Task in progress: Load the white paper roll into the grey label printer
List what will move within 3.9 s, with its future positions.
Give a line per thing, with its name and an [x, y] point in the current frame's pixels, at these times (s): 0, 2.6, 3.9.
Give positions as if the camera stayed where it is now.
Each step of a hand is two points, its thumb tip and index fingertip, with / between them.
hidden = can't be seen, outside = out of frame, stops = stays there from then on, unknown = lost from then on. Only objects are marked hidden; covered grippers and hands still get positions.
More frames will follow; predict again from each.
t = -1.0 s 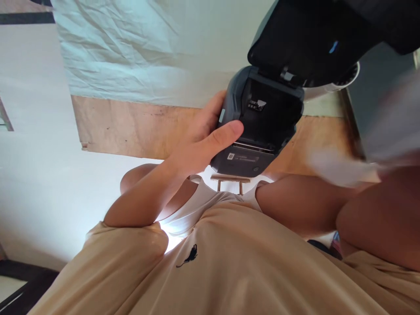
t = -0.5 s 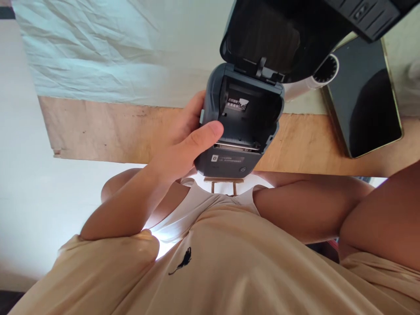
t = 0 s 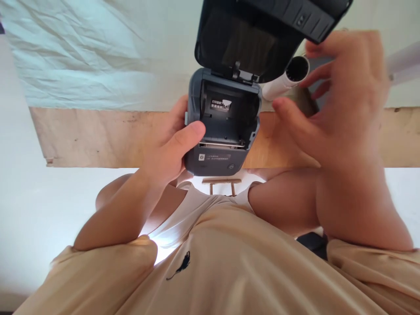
grey label printer: [222, 121] [227, 122] [231, 122]
white paper roll: [286, 80] [230, 124] [230, 154]
left hand: [202, 112]/[218, 102] [213, 134]/[212, 94] [219, 152]/[215, 93]

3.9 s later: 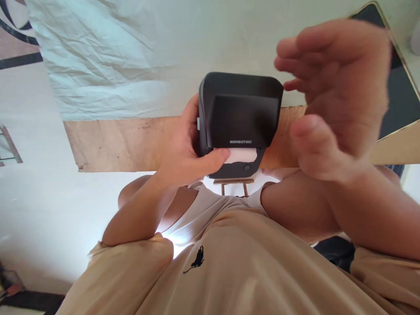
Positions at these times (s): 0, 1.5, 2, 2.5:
grey label printer: [239, 123] [232, 116] [238, 117] [239, 124]
white paper roll: [240, 155] [223, 151] [238, 136] [245, 124]
left hand: [228, 154]/[222, 94] [180, 98]/[211, 110] [194, 108]/[224, 107] [201, 111]/[231, 103]

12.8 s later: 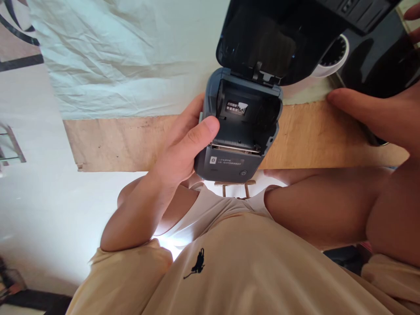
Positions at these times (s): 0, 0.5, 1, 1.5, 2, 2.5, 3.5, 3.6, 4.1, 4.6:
grey label printer: [239, 124] [238, 124] [240, 124] [239, 125] [237, 122] [235, 123] [230, 123] [228, 123] [233, 123] [237, 122]
white paper roll: [322, 66] [322, 66] [322, 66] [304, 91] [330, 66] [359, 47] hidden hidden [232, 130] [241, 159]
left hand: [217, 108]/[241, 107] [215, 108]/[242, 106] [209, 108]/[236, 104] [196, 107]/[233, 100] [211, 105]/[234, 97] [211, 104]/[233, 99] [210, 104]/[226, 93] [207, 106]/[223, 90] [226, 148]/[214, 76] [230, 149]/[213, 76]

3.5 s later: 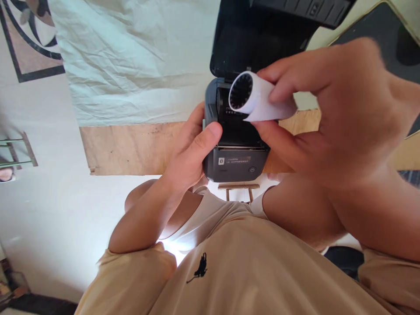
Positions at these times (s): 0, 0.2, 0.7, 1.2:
white paper roll: [262, 98] [245, 109] [243, 138] [251, 164]
left hand: [220, 113]/[234, 102] [217, 115]/[231, 100] [234, 153]/[223, 87] [238, 154]/[222, 87]
right hand: [272, 113]/[263, 96] [274, 124]/[265, 105] unknown

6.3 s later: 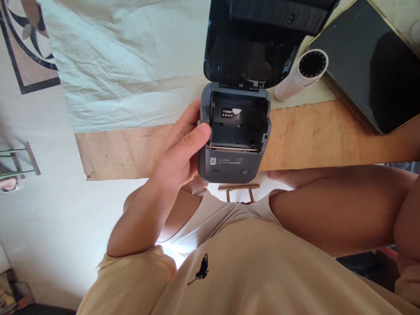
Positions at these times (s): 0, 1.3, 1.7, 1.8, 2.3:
grey label printer: [234, 130] [225, 132] [233, 133] stops
white paper roll: hidden [239, 132] [235, 137] [234, 138] [237, 167]
left hand: [207, 115]/[229, 101] [200, 130]/[213, 99] [222, 156]/[212, 87] [221, 159]/[212, 88] [225, 158]/[216, 100]

